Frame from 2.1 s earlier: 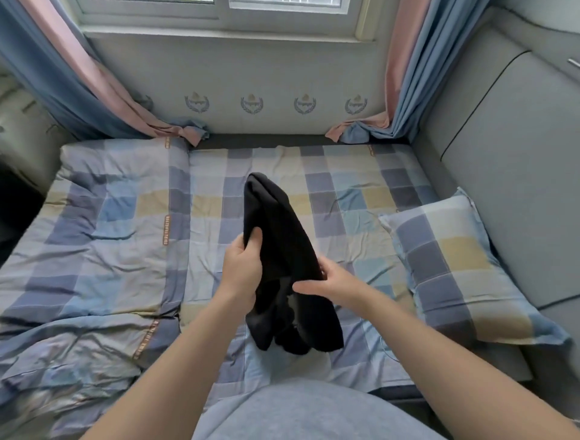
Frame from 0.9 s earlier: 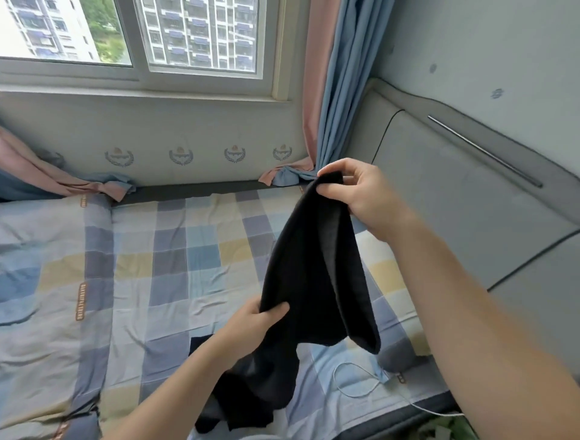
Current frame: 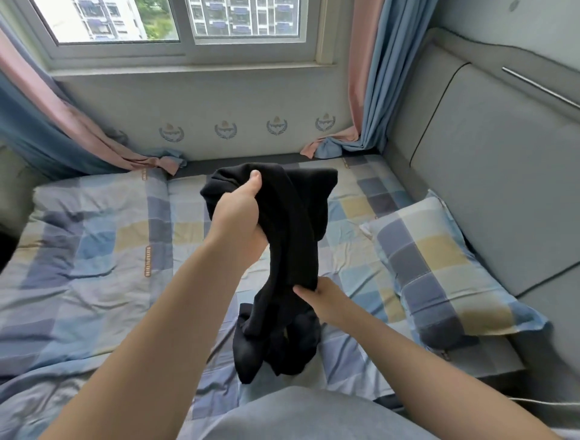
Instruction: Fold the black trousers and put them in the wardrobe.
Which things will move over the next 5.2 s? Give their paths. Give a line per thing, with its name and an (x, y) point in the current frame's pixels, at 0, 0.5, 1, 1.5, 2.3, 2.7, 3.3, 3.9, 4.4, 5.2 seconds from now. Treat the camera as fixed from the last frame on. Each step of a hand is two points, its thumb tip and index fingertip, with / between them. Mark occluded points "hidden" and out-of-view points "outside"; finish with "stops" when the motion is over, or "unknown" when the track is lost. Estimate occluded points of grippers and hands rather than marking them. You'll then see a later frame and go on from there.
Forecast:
black trousers: (285, 263) (308, 306) (308, 302) (289, 309) (329, 319) (329, 297) (278, 331) (298, 330) (309, 308) (291, 338)
left hand: (263, 171)/(273, 178) (297, 281)/(302, 282) (285, 292)/(299, 295) (281, 226)/(291, 231) (317, 317)/(309, 289) (305, 313)/(297, 304) (295, 285)/(296, 280) (290, 285)/(282, 279) (225, 306)/(239, 296) (177, 356)/(180, 346)
right hand: (292, 285)/(295, 295) (318, 228)/(309, 234) (335, 228)/(325, 221) (288, 304)/(309, 264) (347, 238)/(340, 247) (364, 217)/(350, 229) (297, 310)/(304, 254) (305, 269)/(311, 277) (340, 262)/(338, 255) (406, 312)/(397, 307)

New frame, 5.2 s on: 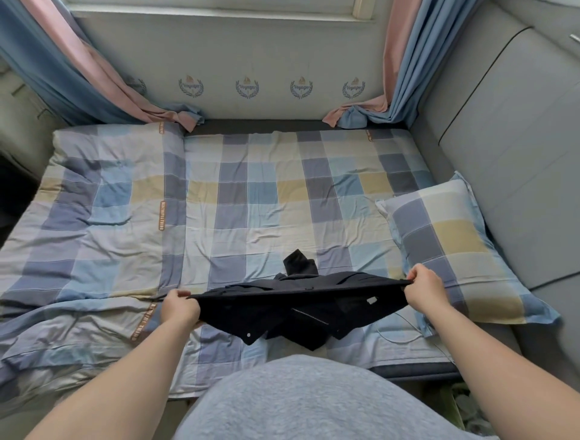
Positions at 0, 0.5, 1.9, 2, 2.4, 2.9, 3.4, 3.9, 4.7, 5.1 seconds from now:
black trousers: (299, 301) (295, 302) outside outside outside hidden hidden hidden hidden hidden
left hand: (188, 304)/(191, 296) (201, 295)/(209, 295) outside outside unknown
right hand: (417, 290)/(409, 284) (384, 282)/(389, 280) outside outside unknown

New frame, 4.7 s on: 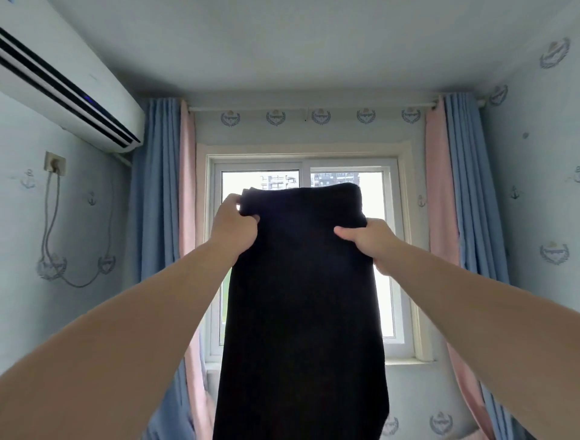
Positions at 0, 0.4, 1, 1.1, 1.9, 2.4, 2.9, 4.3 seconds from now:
black trousers: (304, 313) (331, 375) hidden hidden outside outside outside hidden
left hand: (253, 216)/(249, 199) (234, 216)/(227, 195) (192, 335)/(191, 295) (173, 350)/(174, 310) outside outside outside unknown
right hand: (334, 231)/(338, 229) (369, 220)/(372, 215) (450, 337)/(455, 324) (422, 354)/(430, 340) outside outside outside unknown

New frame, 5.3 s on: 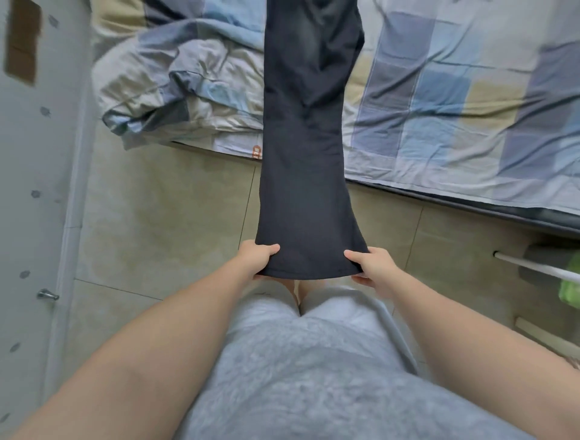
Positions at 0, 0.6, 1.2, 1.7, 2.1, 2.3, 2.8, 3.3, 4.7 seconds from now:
black trousers: (306, 127) (328, 18) outside outside outside outside outside outside outside
left hand: (278, 246)/(270, 245) (272, 120)/(277, 134) outside outside outside outside (282, 48)/(265, 45) (279, 66)/(275, 73) outside
right hand: (345, 252)/(346, 252) (405, 125)/(403, 129) outside outside outside outside (333, 70)/(349, 74) (336, 78)/(338, 81) (384, 14)/(380, 16)

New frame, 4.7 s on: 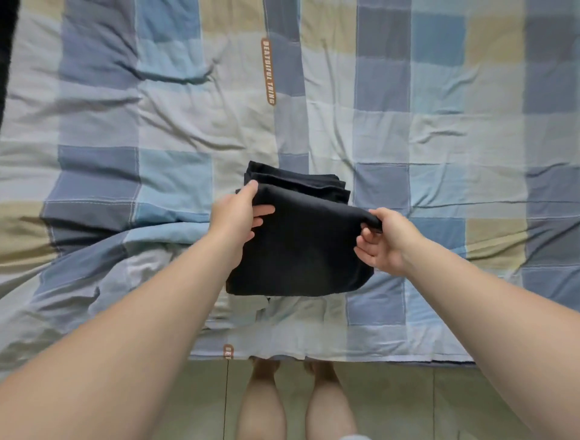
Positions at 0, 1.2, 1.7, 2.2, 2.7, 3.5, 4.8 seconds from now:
black trousers: (299, 236) (297, 222) (300, 275) (284, 426) outside hidden hidden
left hand: (252, 179)/(257, 188) (275, 220)/(233, 198) (272, 247)/(255, 246) (247, 381)/(232, 376) outside unknown
right hand: (365, 215)/(361, 225) (326, 224)/(338, 215) (332, 264)/(335, 268) (334, 405)/(343, 407) outside unknown

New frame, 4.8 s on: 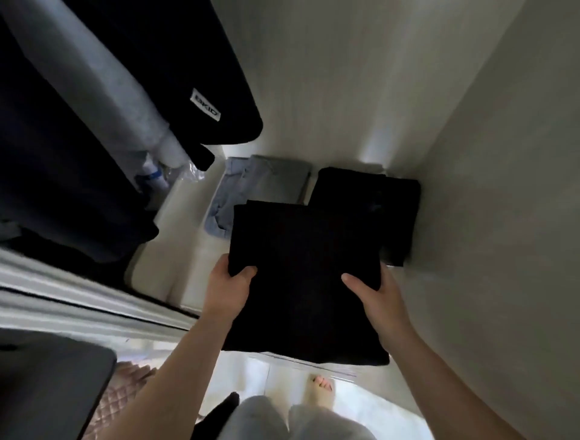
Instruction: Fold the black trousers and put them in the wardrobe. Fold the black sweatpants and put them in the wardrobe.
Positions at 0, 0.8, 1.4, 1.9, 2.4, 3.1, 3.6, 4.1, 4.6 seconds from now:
black trousers: (305, 281) (263, 190) (262, 195) (262, 195) (262, 195) (262, 195) (262, 195) (262, 195) hidden
black sweatpants: (216, 417) (216, 417) (216, 417) (216, 417) (216, 417) (216, 417) (216, 417) outside outside
left hand: (251, 268)/(247, 259) (228, 177)/(220, 171) (254, 205)/(253, 191) (261, 228)/(252, 209) (267, 316)/(255, 297) (257, 439)/(242, 397) outside outside outside
right hand: (342, 275)/(356, 255) (288, 184)/(295, 178) (262, 215)/(270, 195) (268, 235)/(278, 213) (301, 304)/(313, 275) (279, 433)/(269, 381) outside outside outside

